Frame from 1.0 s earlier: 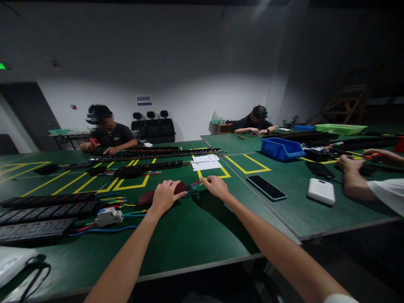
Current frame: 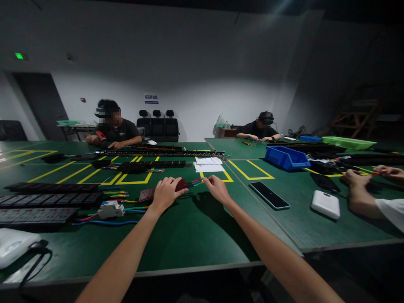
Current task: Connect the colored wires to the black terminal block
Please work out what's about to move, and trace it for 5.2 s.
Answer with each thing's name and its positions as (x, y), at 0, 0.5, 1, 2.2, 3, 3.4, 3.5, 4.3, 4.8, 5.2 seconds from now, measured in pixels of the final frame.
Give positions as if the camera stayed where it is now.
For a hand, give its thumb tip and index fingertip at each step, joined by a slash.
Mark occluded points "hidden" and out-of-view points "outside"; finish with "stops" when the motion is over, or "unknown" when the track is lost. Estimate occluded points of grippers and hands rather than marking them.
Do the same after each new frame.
right hand: (204, 178)/(207, 184) (205, 179)/(204, 182) (205, 174)/(202, 180) (201, 183)/(201, 188) (206, 177)/(205, 179) (205, 174)/(200, 182) (204, 175)/(200, 183) (207, 177)/(207, 180) (207, 178)/(207, 181) (209, 172)/(207, 178)

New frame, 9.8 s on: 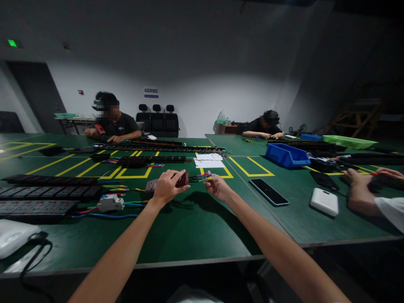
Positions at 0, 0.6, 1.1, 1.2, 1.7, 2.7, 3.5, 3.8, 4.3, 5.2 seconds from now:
right hand: (205, 172)/(208, 176) (209, 168)/(208, 175) (209, 167)/(205, 173) (208, 167)/(205, 173) (208, 169)/(205, 175) (209, 170)/(208, 174) (208, 168)/(206, 176) (208, 167)/(204, 175) (202, 173)/(199, 169) (207, 169)/(201, 166)

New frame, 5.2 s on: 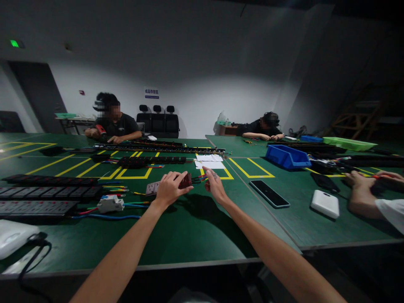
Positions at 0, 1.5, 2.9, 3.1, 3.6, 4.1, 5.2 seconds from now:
left hand: (192, 187)/(186, 173) (192, 188)/(186, 173) (194, 190)/(187, 175) (193, 190)/(187, 175) (191, 187)/(188, 172) (180, 185)/(184, 173) (183, 191)/(182, 181)
right hand: (207, 170)/(202, 167) (206, 171)/(200, 170) (203, 172)/(199, 179) (204, 172)/(200, 178) (207, 170)/(202, 177) (208, 170)/(208, 172) (203, 174)/(205, 185)

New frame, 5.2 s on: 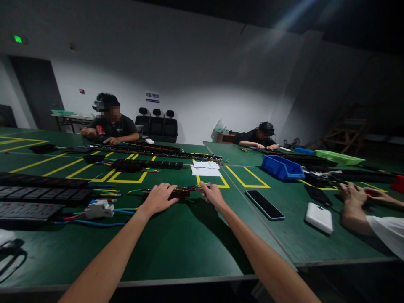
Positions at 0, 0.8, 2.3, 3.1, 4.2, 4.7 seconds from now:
right hand: (199, 181)/(200, 193) (209, 178)/(208, 187) (207, 181)/(206, 190) (204, 180)/(203, 190) (209, 178)/(208, 186) (205, 179)/(204, 187)

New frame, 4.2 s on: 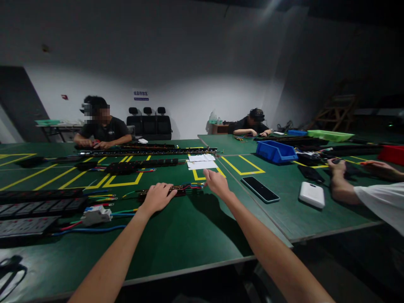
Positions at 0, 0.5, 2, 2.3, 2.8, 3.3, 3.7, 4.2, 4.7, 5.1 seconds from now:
right hand: (203, 171)/(204, 179) (199, 172)/(201, 181) (202, 170)/(203, 178) (204, 169)/(204, 176) (202, 172)/(203, 179) (202, 170)/(200, 177) (203, 171)/(202, 176) (203, 174)/(203, 181) (199, 187)/(204, 181) (200, 189)/(205, 191)

